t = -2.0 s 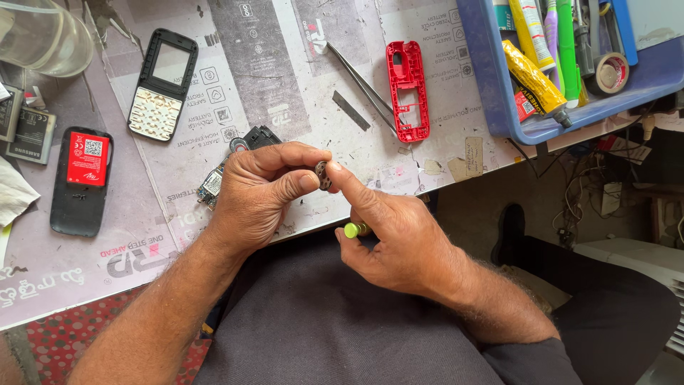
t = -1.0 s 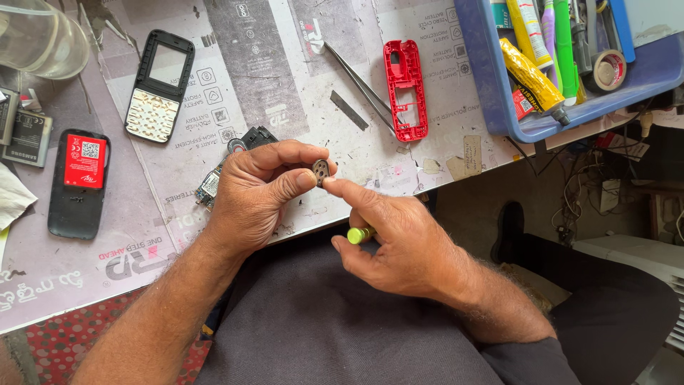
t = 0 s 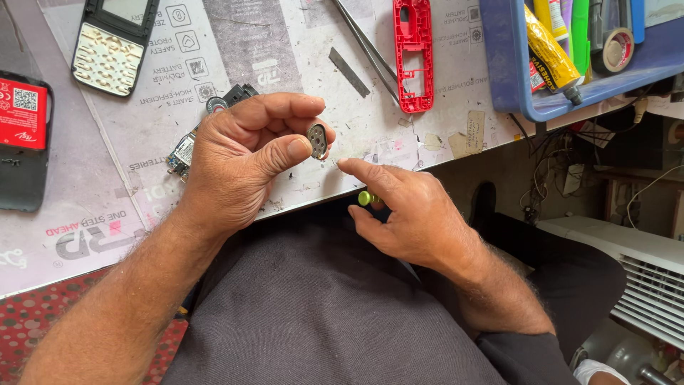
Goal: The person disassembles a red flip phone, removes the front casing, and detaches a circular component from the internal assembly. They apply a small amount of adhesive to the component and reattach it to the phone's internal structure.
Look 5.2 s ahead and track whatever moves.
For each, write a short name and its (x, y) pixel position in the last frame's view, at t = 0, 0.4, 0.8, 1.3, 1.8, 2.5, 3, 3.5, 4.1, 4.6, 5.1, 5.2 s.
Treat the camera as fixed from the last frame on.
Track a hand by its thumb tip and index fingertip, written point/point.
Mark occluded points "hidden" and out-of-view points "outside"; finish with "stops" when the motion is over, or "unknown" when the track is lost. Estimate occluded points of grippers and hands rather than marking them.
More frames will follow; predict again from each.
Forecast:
small oval metal speaker: (317, 140) (315, 140) (318, 139) (320, 142) (317, 140) (314, 139) (316, 141) (321, 145) (318, 145) (300, 154) (322, 154) (337, 139)
yellow-green screwdriver: (369, 199) (364, 200) (370, 212) (361, 205) (382, 206) (403, 201) (378, 200) (376, 214) (468, 145) (457, 116) stops
left hand: (308, 147)/(317, 107) (305, 145)/(315, 106) (306, 142)/(318, 113) (308, 145)/(317, 119) (304, 142)/(315, 114) (303, 141)/(312, 110) (304, 143)/(314, 111) (310, 145)/(320, 113) (305, 146)/(320, 111) (275, 151)/(306, 92) (267, 149)/(319, 105) (248, 150)/(294, 116)
right hand: (355, 212)/(344, 161) (349, 216)/(339, 172) (348, 235)/(342, 139) (338, 217)/(329, 131) (353, 208)/(349, 149) (381, 209)/(370, 160) (362, 210)/(357, 175) (362, 227)/(347, 174) (439, 116)/(461, 76) (305, 199)/(359, 83) (315, 189)/(379, 76) (327, 177)/(404, 78)

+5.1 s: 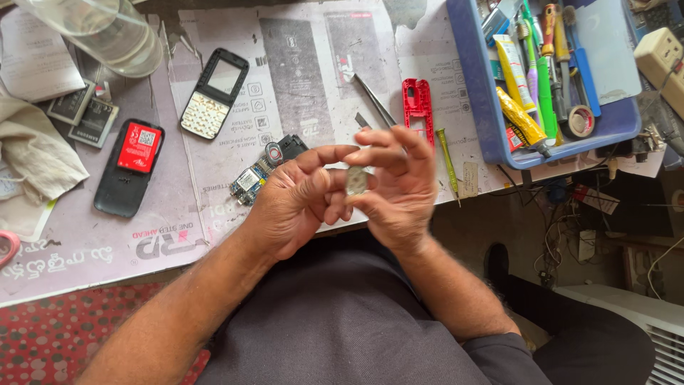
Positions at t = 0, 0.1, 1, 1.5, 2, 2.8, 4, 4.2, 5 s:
small oval metal speaker: (356, 180) (367, 170) (298, 150) (295, 148) (289, 154) stops
phone circuit board assembly: (267, 169) (267, 169) (282, 173) (289, 164) (287, 166) (283, 171) (283, 177) stops
left hand: (322, 173)/(353, 151) (307, 175)/(335, 158) (278, 160)/(269, 141) (286, 168)/(275, 152) (287, 167)/(280, 149) (281, 157)/(289, 139) (287, 164)/(279, 122) (286, 166)/(279, 120) (276, 163)/(277, 119)
right hand: (350, 205)/(395, 131) (358, 197)/(411, 131) (301, 166)/(292, 135) (297, 164)/(282, 139) (298, 166)/(286, 138) (296, 169)/(294, 141) (301, 167)/(297, 145) (299, 170)/(298, 147) (290, 170)/(294, 140)

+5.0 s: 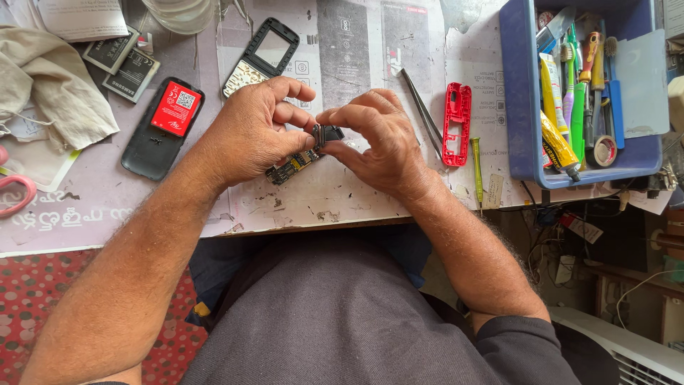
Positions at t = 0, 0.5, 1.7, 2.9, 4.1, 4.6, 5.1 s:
left hand: (306, 140)/(312, 96) (307, 138)/(308, 91) (304, 139)/(306, 100) (307, 145)/(312, 121) (307, 147)/(308, 136) (309, 148)/(311, 139) (312, 148)/(315, 141)
right hand: (318, 149)/(333, 118) (313, 154)/(319, 122) (321, 149)/(325, 118) (315, 152)/(323, 144) (312, 153)/(319, 141) (318, 153)/(323, 144) (320, 154)/(324, 148)

